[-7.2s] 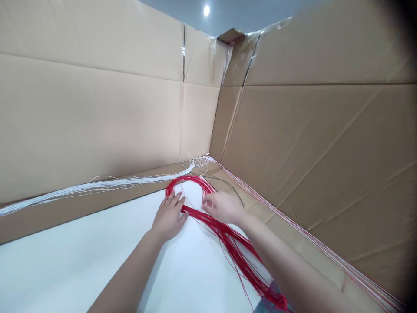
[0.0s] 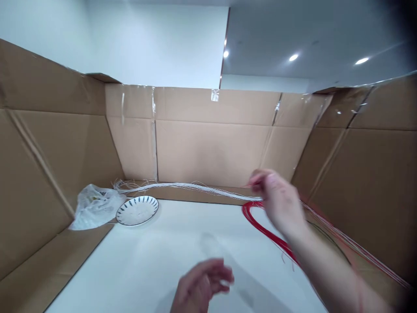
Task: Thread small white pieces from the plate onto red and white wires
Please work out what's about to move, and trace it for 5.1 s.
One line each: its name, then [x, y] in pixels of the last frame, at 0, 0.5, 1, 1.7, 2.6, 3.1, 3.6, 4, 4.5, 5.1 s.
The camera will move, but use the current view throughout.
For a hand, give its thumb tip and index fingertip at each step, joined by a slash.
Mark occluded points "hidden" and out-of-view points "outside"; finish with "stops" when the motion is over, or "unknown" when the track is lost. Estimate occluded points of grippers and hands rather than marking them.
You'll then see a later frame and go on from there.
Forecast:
single red wire: hidden [209, 261] [189, 222] [183, 230] [201, 230] [202, 230] [208, 262] [197, 271] [186, 254] [196, 285]
single white wire: hidden hidden hidden hidden [198, 166] [214, 166] [270, 166] outside outside [219, 240]
left hand: [211, 275]/[222, 263] [197, 196]/[199, 206] [182, 183]/[180, 195] [189, 193]/[189, 196] [206, 192]/[205, 188] [205, 189]/[205, 186] [192, 184]/[190, 183] [181, 160]/[182, 161] [182, 161]/[181, 161] [203, 208]/[201, 200]
right hand: [267, 174]/[250, 183] [200, 239]/[195, 225] [193, 249]/[186, 233] unknown

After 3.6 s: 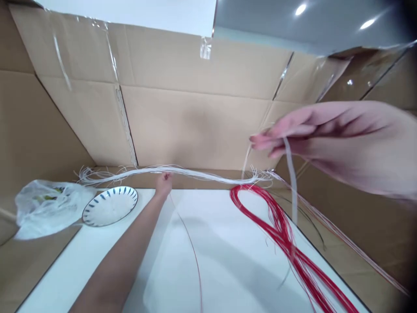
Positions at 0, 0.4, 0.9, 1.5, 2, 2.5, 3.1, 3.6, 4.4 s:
single red wire: [194, 252] [182, 278] [170, 252] [180, 287] [158, 259] [169, 247] [182, 233] [180, 231] [204, 230]
single white wire: [292, 178] outside outside [206, 236] [227, 259] [234, 259] [208, 223] [207, 224] [206, 229]
left hand: [175, 172]/[173, 171] [156, 150]/[158, 151] [160, 149]/[159, 148] [187, 202]/[186, 193] [198, 227]/[192, 199] [203, 225]/[202, 229] [198, 232]/[187, 240] stops
right hand: [288, 146]/[268, 153] [206, 273]/[192, 266] [193, 303]/[167, 305] [188, 215]/[187, 227] [192, 216]/[190, 224] [200, 212]/[199, 219] [222, 194]/[223, 203] [224, 196]/[219, 202] [231, 205]/[233, 226]

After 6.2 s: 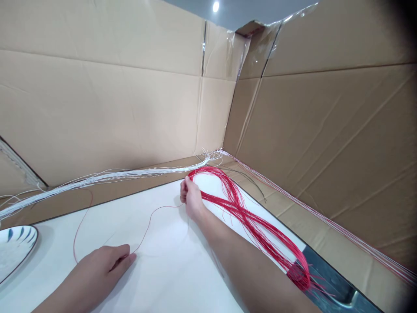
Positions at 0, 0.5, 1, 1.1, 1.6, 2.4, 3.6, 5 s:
single red wire: [145, 235] [163, 292] [144, 274] [153, 260] outside outside outside [26, 294]
single white wire: [156, 254] [137, 251] hidden hidden hidden hidden [150, 230] [147, 222]
right hand: [186, 174]/[185, 189] [171, 180]/[173, 196] [171, 182]/[173, 200] [171, 182]/[173, 200] [169, 184]/[168, 199] [167, 194]/[170, 190] [162, 195]/[158, 199] [151, 206]/[157, 207]

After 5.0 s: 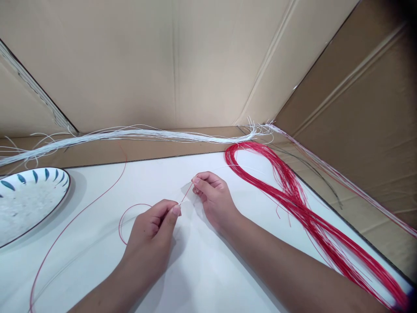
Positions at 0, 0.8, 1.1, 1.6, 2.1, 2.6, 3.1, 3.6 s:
single red wire: [42, 263] [22, 307] [21, 306] [24, 302] [23, 306] [22, 305] [20, 311] outside
single white wire: [184, 197] [178, 203] [178, 203] [184, 205] [186, 191] [186, 203] [176, 195] [178, 198]
left hand: [176, 204]/[176, 222] [174, 202]/[174, 219] [177, 203]/[174, 222] [179, 207]/[178, 226] [176, 204]/[177, 222] [181, 205]/[182, 221] [171, 196]/[178, 207] [175, 199]/[178, 213]
right hand: [191, 179]/[196, 181] [179, 197]/[179, 196] [178, 201]/[179, 201] [192, 187]/[194, 189] [206, 167]/[209, 170] [193, 184]/[190, 191] [175, 198]/[179, 200] [176, 197]/[179, 197]

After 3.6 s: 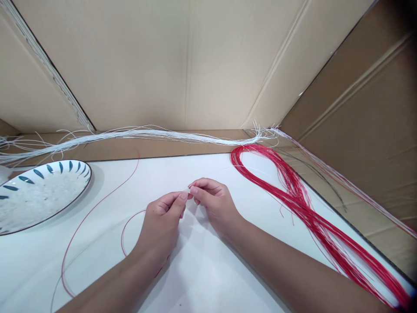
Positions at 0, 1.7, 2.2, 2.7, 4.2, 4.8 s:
single red wire: [63, 276] [320, 223] hidden hidden [143, 250] [135, 245]
single white wire: [189, 190] [316, 228] hidden hidden [151, 220] [151, 234]
right hand: [188, 189]/[190, 190] outside unknown

